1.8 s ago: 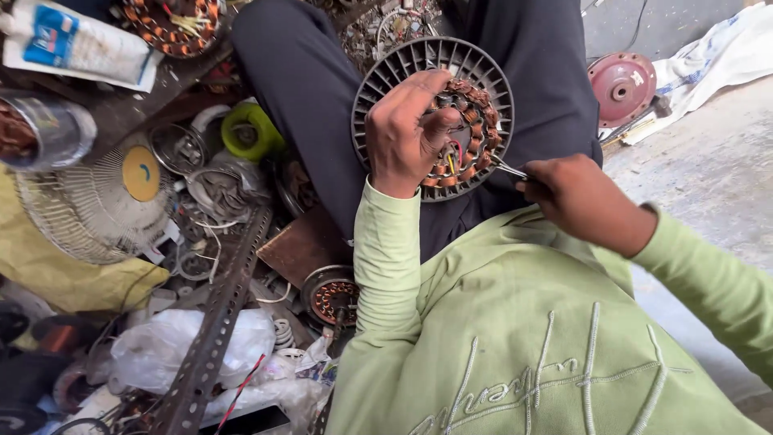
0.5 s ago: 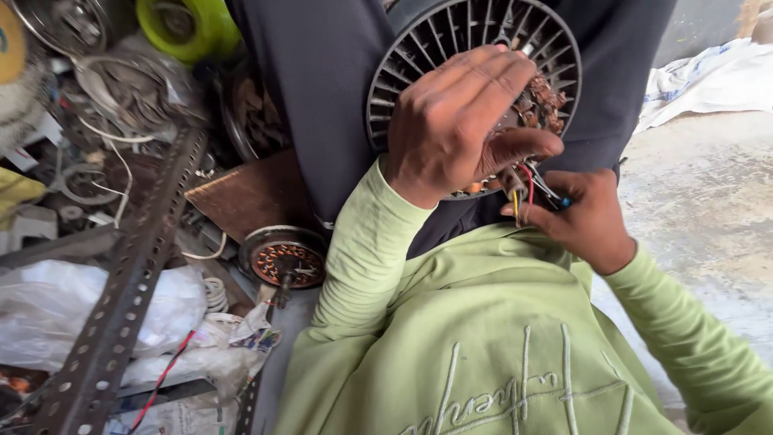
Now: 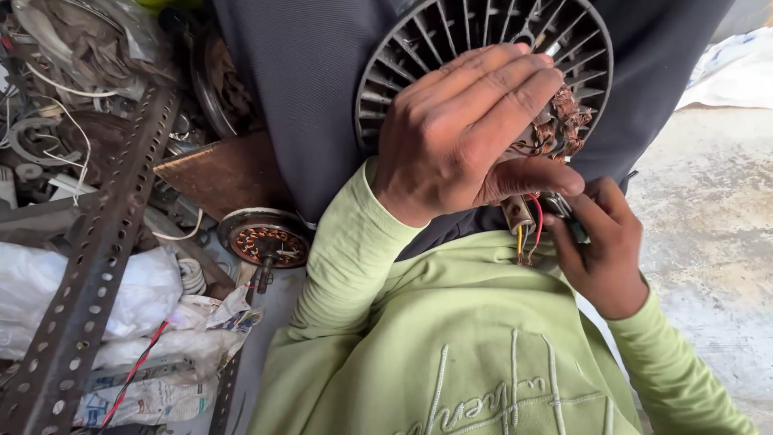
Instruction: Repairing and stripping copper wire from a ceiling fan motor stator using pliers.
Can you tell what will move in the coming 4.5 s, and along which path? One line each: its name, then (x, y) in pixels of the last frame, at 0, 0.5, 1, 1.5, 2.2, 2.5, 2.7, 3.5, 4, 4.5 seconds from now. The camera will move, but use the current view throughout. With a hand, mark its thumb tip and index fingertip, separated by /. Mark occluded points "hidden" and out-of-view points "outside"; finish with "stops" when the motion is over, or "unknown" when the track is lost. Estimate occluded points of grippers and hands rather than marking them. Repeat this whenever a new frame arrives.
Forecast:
copper-wound fan stator with black ribbed housing: (531, 121) (532, 186) (526, 198) (551, 273) (550, 206) (541, 202) (538, 194) (546, 175) (540, 171) (542, 189)
metal pliers with blue grip: (563, 213) (568, 229) (546, 224) (558, 218) (582, 191) (582, 199) (583, 193) (603, 202) (599, 190) (593, 182)
left hand: (586, 185)/(551, 72) (572, 149)/(555, 115) (509, 150)/(515, 107) (504, 331)/(613, 182) (598, 253)/(633, 120) (597, 258)/(618, 107) (595, 249)/(614, 105) (607, 242)/(620, 91) (596, 229)/(605, 82) (592, 242)/(609, 100)
right hand: (551, 222)/(560, 195) (576, 245)/(581, 225) (553, 237)/(554, 222) (563, 238)/(564, 215) (595, 209)/(593, 193) (594, 216)/(594, 195) (593, 216)/(591, 190) (613, 223)/(610, 202) (606, 214)/(597, 154) (570, 233)/(558, 207)

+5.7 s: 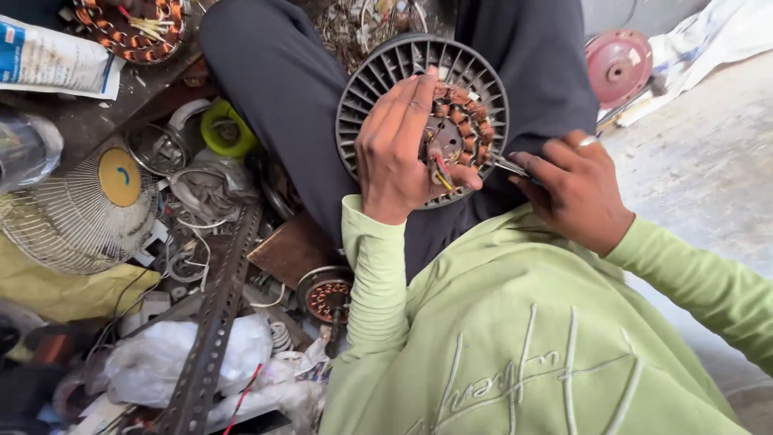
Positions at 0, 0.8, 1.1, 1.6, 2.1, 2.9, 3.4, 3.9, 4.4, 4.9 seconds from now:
copper-wound fan stator with black ribbed housing: (444, 130) (420, 148) (415, 150) (416, 155) (416, 152) (428, 158) (440, 157) (440, 141) (449, 157) (431, 161)
metal pliers with blue grip: (512, 168) (505, 164) (516, 162) (530, 161) (529, 162) (513, 168) (514, 178) (528, 177) (522, 180) (513, 171)
left hand: (487, 175)/(425, 67) (469, 191)/(412, 76) (463, 193)/(406, 76) (466, 187)/(406, 82) (470, 183)/(403, 79) (474, 176)/(416, 84) (484, 181)/(423, 87) (474, 172)/(401, 82) (492, 197)/(451, 65) (483, 203)/(443, 64)
right hand: (516, 182)/(516, 158) (510, 177)/(521, 178) (518, 178)/(498, 154) (537, 204)/(508, 169) (538, 204)/(507, 185) (495, 184)/(502, 159) (516, 188)/(523, 165) (541, 192)/(556, 197) (529, 194)/(540, 202) (532, 191)/(535, 191)

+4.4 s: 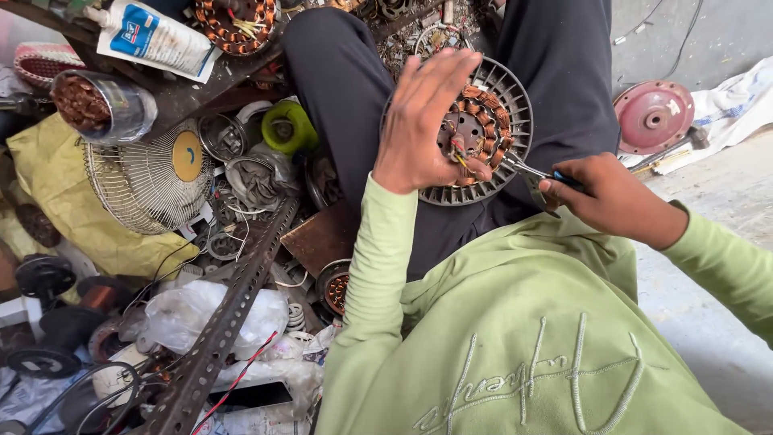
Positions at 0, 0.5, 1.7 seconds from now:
copper-wound fan stator with black ribbed housing: (465, 130) (450, 135) (457, 131)
metal pliers with blue grip: (536, 175) (528, 166) (551, 164)
left hand: (501, 172)/(472, 51) (492, 176)/(467, 53) (494, 174)/(473, 75)
right hand: (541, 187)/(553, 198) (544, 184)/(548, 186) (553, 192)/(549, 176)

